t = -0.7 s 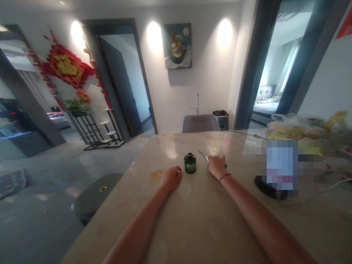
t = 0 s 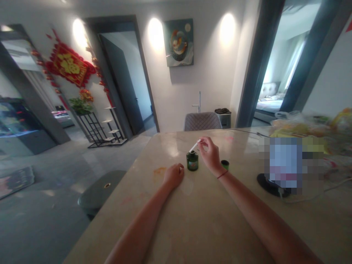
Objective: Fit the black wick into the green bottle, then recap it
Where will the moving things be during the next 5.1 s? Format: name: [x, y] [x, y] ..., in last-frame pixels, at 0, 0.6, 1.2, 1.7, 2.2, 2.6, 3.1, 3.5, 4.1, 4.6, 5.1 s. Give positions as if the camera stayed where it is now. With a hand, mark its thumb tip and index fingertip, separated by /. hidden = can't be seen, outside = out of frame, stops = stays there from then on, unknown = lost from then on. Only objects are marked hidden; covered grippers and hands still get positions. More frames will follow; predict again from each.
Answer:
long thin black wick: [210, 153] [210, 153] [210, 153] [210, 153] [210, 153] [206, 163] [217, 166] [213, 155] [222, 139] [212, 136] [212, 140]
right hand: [200, 143]/[200, 140] [193, 151]/[190, 149] [192, 151]/[191, 151] [202, 151]/[199, 150] [209, 159]/[207, 160] [207, 165]/[205, 162] [205, 159]/[202, 160] [206, 145]/[203, 142] [207, 139]/[206, 139] [200, 142]/[197, 145] [196, 145]/[195, 145]

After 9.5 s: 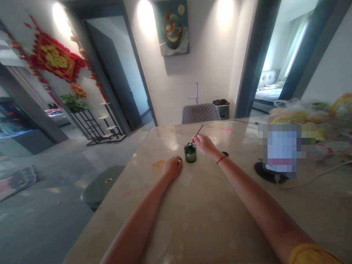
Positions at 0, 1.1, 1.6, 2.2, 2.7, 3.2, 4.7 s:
green glass bottle: [190, 153] hidden hidden [191, 144] stops
long thin black wick: [196, 135] hidden hidden [196, 130] [195, 130] [195, 130] [204, 125]
left hand: [181, 162]/[182, 161] [181, 162]/[182, 161] [180, 162]/[181, 162] [180, 163]/[181, 162] [180, 163]/[182, 159] [179, 163]/[182, 149] [181, 162]/[182, 162]

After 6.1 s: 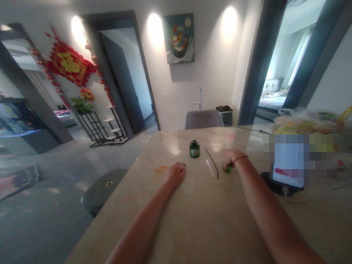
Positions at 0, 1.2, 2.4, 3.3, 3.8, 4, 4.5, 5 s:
green glass bottle: [194, 150] [194, 155] [195, 165] [195, 165] [195, 164] [195, 164] [193, 151] [193, 151]
green bottle cap: [227, 167] [194, 144] [195, 152] [195, 153] [195, 153] [195, 152] [193, 141] [193, 141]
long thin black wick: [213, 162] [213, 162] [213, 162] [213, 162] [213, 162] [213, 162] [213, 162] [202, 157]
short white wick: [210, 168] [210, 168] [210, 168] [210, 168] [210, 168] [210, 168] [210, 168] [207, 160]
left hand: [184, 168]/[186, 167] [184, 167]/[186, 167] [198, 173]/[192, 162] [199, 174]/[192, 166] [198, 173]/[192, 166] [197, 174]/[192, 165] stops
right hand: [225, 170]/[226, 166] [193, 148]/[192, 140] [196, 160]/[192, 149] [198, 163]/[198, 145] [195, 161]/[193, 148] [193, 160]/[193, 149] [190, 146]/[191, 142] [210, 162]/[209, 163]

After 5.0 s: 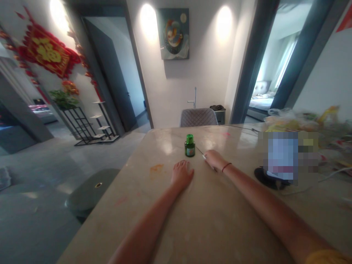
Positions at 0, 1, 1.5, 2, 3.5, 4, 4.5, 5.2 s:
green glass bottle: [190, 149] [190, 149] [190, 149] [190, 149] [194, 155] [197, 154] [195, 151] [189, 158]
green bottle cap: [190, 139] [190, 139] [190, 139] [190, 139] [195, 143] [198, 139] [199, 136] [200, 149]
long thin black wick: [202, 154] [208, 152] [215, 158] stops
left hand: [192, 170]/[189, 162] [182, 154]/[184, 170] [179, 154]/[181, 174] [180, 163]/[174, 153] [189, 162]/[183, 154] [199, 152]/[195, 144] [206, 153]/[195, 141] [201, 162]/[193, 152]
right hand: [206, 160]/[205, 161] [208, 148]/[216, 157] [209, 153]/[215, 168] [192, 136]/[193, 134] [191, 145]/[194, 138] [193, 141]/[200, 137] [194, 138]/[199, 134] [195, 143]/[205, 151]

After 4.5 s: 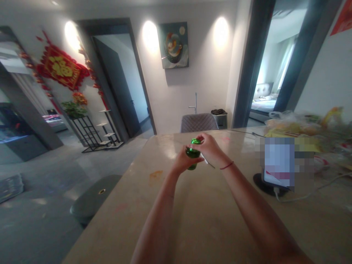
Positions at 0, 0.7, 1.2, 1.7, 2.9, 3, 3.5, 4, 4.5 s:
green glass bottle: [192, 158] [186, 165] [185, 164] [186, 164] stops
green bottle cap: [195, 143] [196, 157] [195, 152] [194, 155] [197, 151] stops
left hand: [203, 159]/[192, 148] [197, 169]/[191, 158] [197, 168]/[189, 159] [197, 167]/[189, 159] [201, 165]/[195, 156] [201, 166]/[195, 157] [201, 167]/[195, 157] [200, 168]/[192, 160] [200, 169]/[192, 160]
right hand: [190, 146]/[195, 141] [192, 151]/[201, 158] [194, 159]/[191, 140] [194, 151]/[195, 141] [197, 146]/[195, 142] [194, 146]/[195, 147] [196, 149]/[197, 146] [197, 153]/[195, 146] [199, 150]/[198, 146]

